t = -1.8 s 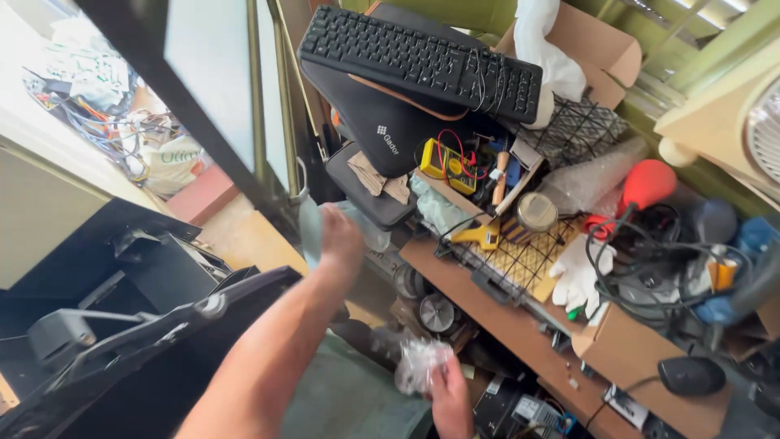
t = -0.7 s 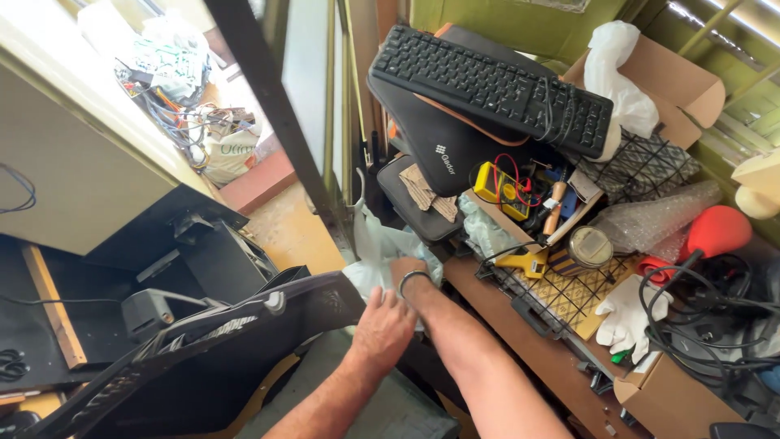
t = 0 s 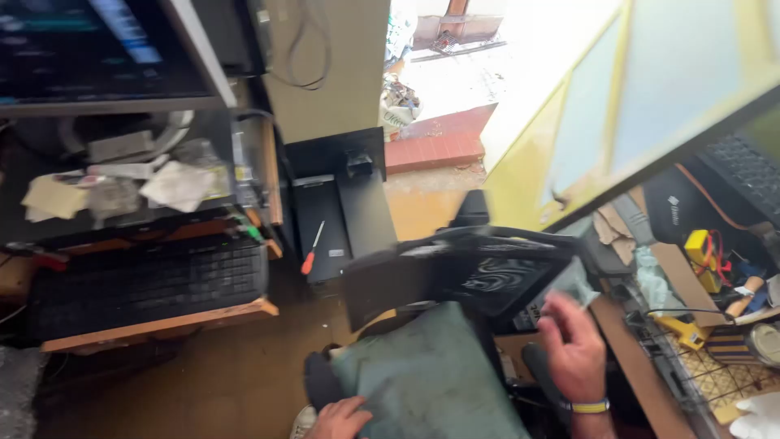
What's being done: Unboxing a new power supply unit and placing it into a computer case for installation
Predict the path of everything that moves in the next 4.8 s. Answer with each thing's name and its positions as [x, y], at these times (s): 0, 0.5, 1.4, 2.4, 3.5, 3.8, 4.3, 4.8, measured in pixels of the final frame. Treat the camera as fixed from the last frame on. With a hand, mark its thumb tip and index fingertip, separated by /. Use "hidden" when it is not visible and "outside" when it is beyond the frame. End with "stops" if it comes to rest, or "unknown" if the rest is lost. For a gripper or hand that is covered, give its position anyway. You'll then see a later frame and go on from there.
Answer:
black office chair with green cushion: [439, 323] [394, 334] [449, 376] [473, 363] [481, 374] stops
black open-sided computer case: [368, 217] [368, 217] [368, 217] [368, 217] [368, 229] [370, 228] [369, 232] [380, 251]
left hand: [375, 433]/[373, 412] outside/[313, 406] outside [345, 382]/[346, 369] [335, 138]/[332, 141] [364, 160]/[367, 159] [356, 172]/[375, 168] [358, 176]/[370, 175]
right hand: [544, 318]/[551, 296] [438, 262]/[459, 235] [506, 312]/[526, 286] [528, 264]/[555, 255] [384, 263]/[389, 274] [386, 259]/[389, 269] [389, 269]/[384, 270] [404, 295]/[399, 297]

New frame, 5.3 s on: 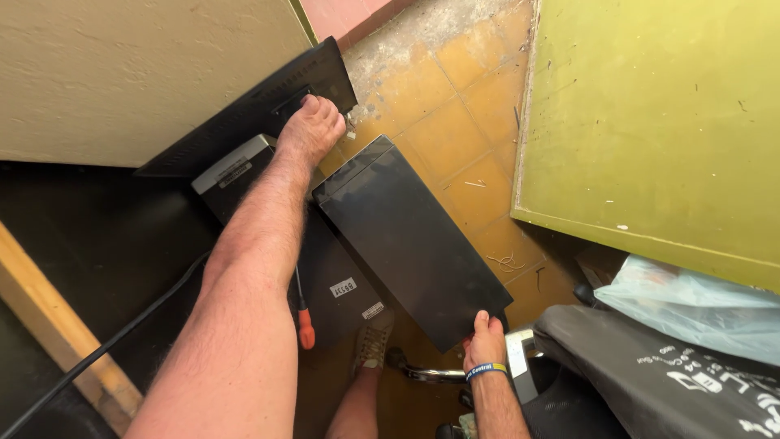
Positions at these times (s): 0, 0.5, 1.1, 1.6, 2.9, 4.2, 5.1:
black open-sided computer case: [412, 244] [412, 248] [407, 243] [448, 259] hidden outside outside
left hand: [316, 138]/[337, 113] [348, 146]/[349, 138] [357, 148]/[331, 142] [309, 18]/[271, 34] unknown
right hand: [484, 311]/[477, 309] [480, 311]/[475, 310] [465, 312]/[465, 311] outside/[571, 418] unknown

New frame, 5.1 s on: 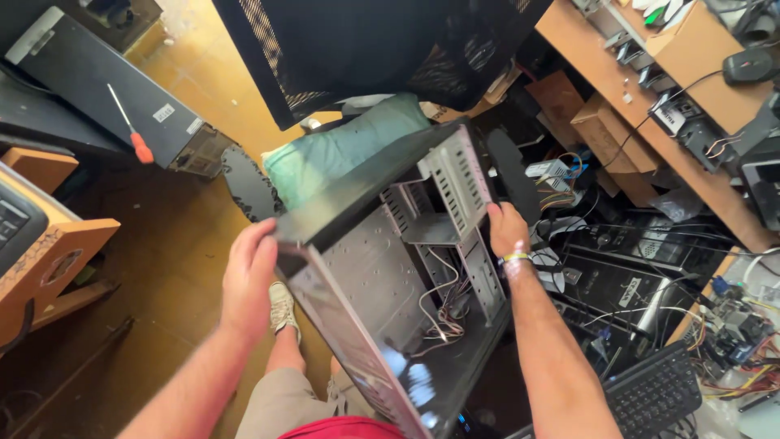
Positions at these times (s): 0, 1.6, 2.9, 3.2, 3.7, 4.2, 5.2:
left hand: [270, 242]/[272, 222] outside outside outside outside unknown

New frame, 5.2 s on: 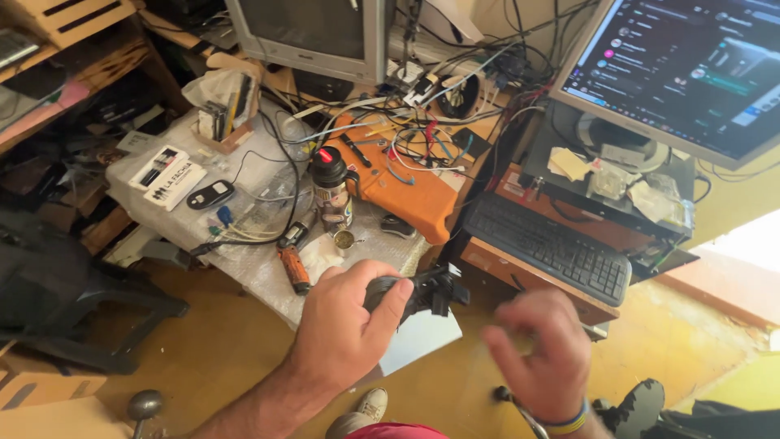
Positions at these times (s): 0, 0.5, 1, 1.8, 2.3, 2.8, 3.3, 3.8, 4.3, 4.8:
gray power supply with black cables: [412, 332] [420, 330] [404, 361] [405, 331] [402, 344] [401, 355] [402, 355] [401, 362] [407, 351] [404, 351]
thin black twist tie: hidden [428, 304] [415, 289] [412, 301] [412, 291] [418, 316] [423, 313] [432, 323] [432, 321] [431, 314]
left hand: [405, 287]/[398, 279] [420, 291]/[413, 274] [406, 295]/[391, 303] [413, 316]/[389, 318] [395, 288]/[377, 303] [388, 285]/[368, 302] [400, 299]/[378, 309] [407, 310]/[386, 311] [419, 317]/[393, 309] [414, 308]/[387, 307]
right hand: [482, 331]/[496, 311] [427, 304]/[438, 287] [428, 295]/[421, 283] [415, 297]/[406, 278] [430, 292]/[433, 271] [451, 328]/[452, 333] [439, 340]/[430, 311] [441, 329]/[448, 319] [450, 330]/[444, 332] [446, 310]/[446, 316]

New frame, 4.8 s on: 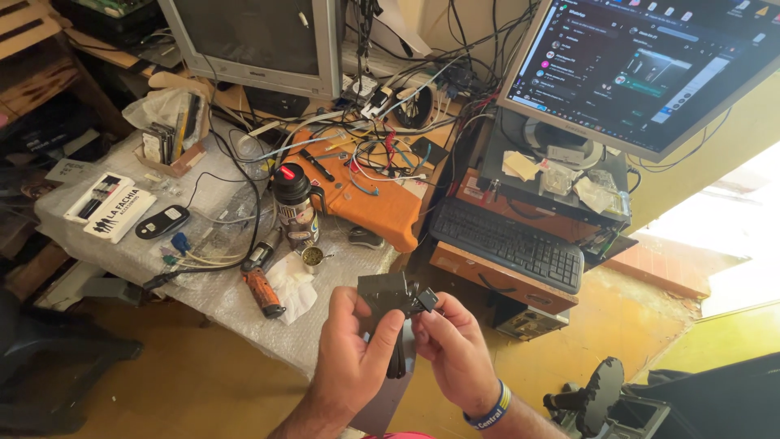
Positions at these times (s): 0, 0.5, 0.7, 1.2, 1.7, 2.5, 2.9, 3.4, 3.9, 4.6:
gray power supply with black cables: [388, 360] [387, 368] [388, 371] [373, 350] [337, 358] [256, 403] [218, 410] [319, 346] [488, 316] [658, 397]
thin black twist tie: [411, 320] [402, 330] [401, 334] [390, 355] [326, 392] [351, 301] [355, 285] [342, 279] stops
left hand: [393, 316]/[366, 318] [381, 306]/[360, 317] [380, 313]/[365, 317] [371, 309]/[353, 311] [323, 348]/[298, 327] [254, 402]/[237, 389] [218, 413]/[212, 393] [213, 324]/[247, 319] [225, 322]/[242, 309] [450, 349]/[453, 296]
right hand: [423, 315]/[425, 320] [414, 341]/[416, 338] [423, 347]/[416, 340] [409, 366]/[411, 363] [344, 412]/[344, 402] [355, 282]/[362, 305] [360, 282]/[362, 291] [379, 318]/[361, 325] [534, 329]/[514, 304] outside/[772, 386]

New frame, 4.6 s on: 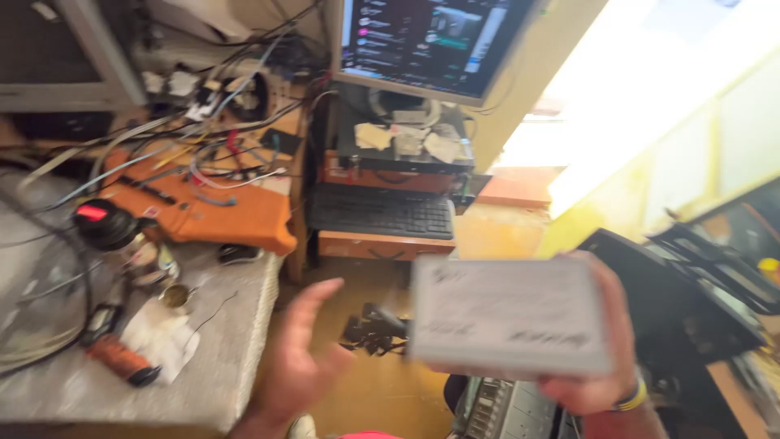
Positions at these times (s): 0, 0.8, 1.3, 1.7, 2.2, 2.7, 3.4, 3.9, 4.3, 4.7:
black open-sided computer case: [518, 409] [518, 409] [518, 409] [518, 409] [518, 409] [518, 409] [518, 409] [518, 409] [518, 409] [592, 347]
gray power supply with black cables: [509, 317] [449, 346] [437, 331] [402, 284] [529, 347] [625, 377] [576, 370] [556, 350] [545, 347] [553, 342]
left hand: [338, 345]/[327, 291] [371, 375]/[391, 323] [408, 380]/[392, 289] [367, 279]/[351, 258] [504, 384]/[511, 312] [605, 375]/[627, 336] [583, 363]/[598, 345] [549, 345]/[565, 327] [528, 341]/[511, 325] [540, 344]/[527, 320]
right hand: [563, 382]/[577, 276] [482, 399]/[475, 282] [551, 350]/[521, 247] [399, 356]/[428, 333] [531, 400]/[513, 386] [625, 434]/[620, 428] [579, 397]/[574, 401] [568, 366]/[561, 371] [561, 365]/[554, 369] [569, 356]/[562, 359]

